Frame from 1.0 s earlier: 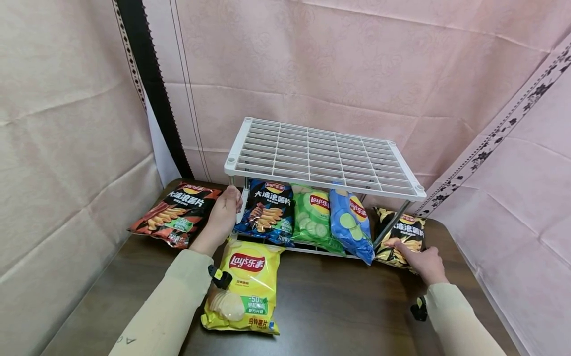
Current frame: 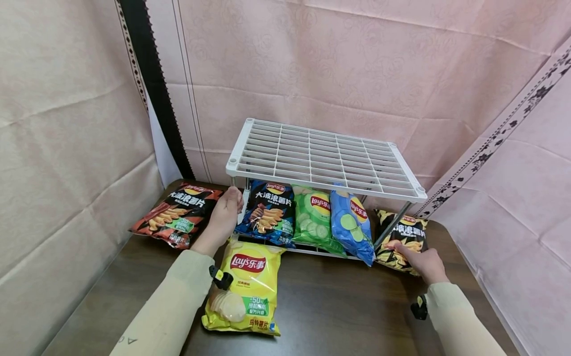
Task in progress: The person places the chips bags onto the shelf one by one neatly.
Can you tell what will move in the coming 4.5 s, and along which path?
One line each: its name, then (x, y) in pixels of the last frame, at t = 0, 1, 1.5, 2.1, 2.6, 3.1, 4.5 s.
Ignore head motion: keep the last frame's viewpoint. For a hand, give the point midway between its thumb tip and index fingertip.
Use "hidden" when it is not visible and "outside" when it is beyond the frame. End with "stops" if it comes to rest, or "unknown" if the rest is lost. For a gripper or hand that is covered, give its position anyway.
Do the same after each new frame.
black and gold chips bag: (401, 241) (406, 242) (417, 247) (468, 224) (489, 198) (466, 163) (382, 153)
right hand: (414, 249) (420, 246) (433, 249) (471, 233) (495, 211) (473, 175) (400, 146)

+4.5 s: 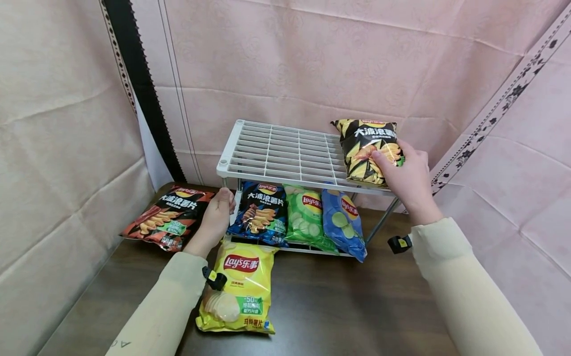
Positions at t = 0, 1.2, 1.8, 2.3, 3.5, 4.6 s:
left hand: (227, 197) (227, 196) (228, 195) (212, 222) (222, 265) (232, 279)
right hand: (386, 144) (418, 163) (413, 200) (378, 207) stops

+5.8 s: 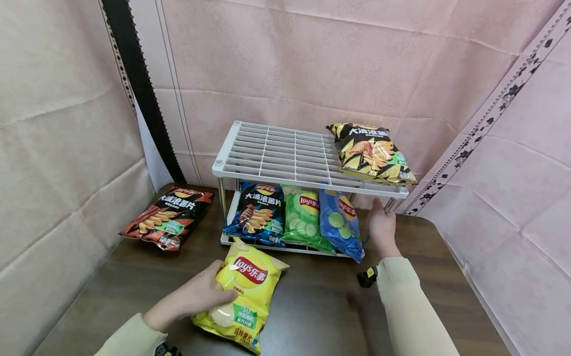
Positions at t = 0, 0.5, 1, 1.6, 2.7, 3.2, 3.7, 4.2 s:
yellow Lay's chips bag: (242, 294) (248, 297) (260, 284) (261, 243) (285, 153) (293, 141) (298, 145) (299, 147)
left hand: (232, 279) (238, 281) (245, 265) (243, 233) (267, 149) (276, 137) (280, 135) (283, 145)

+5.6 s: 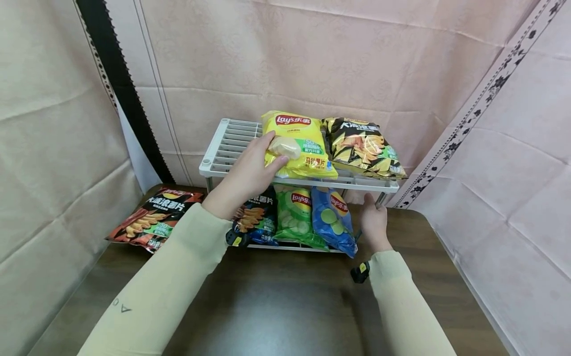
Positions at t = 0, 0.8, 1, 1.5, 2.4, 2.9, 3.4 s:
left hand: (279, 144) (268, 148) (248, 151) (195, 168) (155, 199) (157, 211) (160, 219)

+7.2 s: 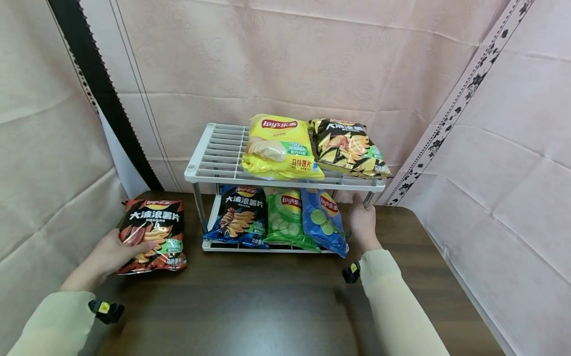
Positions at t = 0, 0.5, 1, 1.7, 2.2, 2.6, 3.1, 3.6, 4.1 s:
red and black chips bag: (153, 235) (141, 216) (124, 191) (131, 154) (155, 142) (175, 132) (204, 134) (212, 137) (214, 138)
left hand: (142, 236) (129, 220) (115, 200) (118, 167) unknown

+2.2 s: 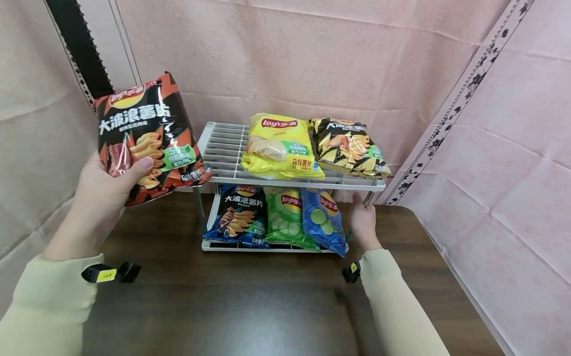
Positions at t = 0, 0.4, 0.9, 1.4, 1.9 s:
red and black chips bag: (155, 141) (175, 131) (203, 133) (212, 136) (214, 137)

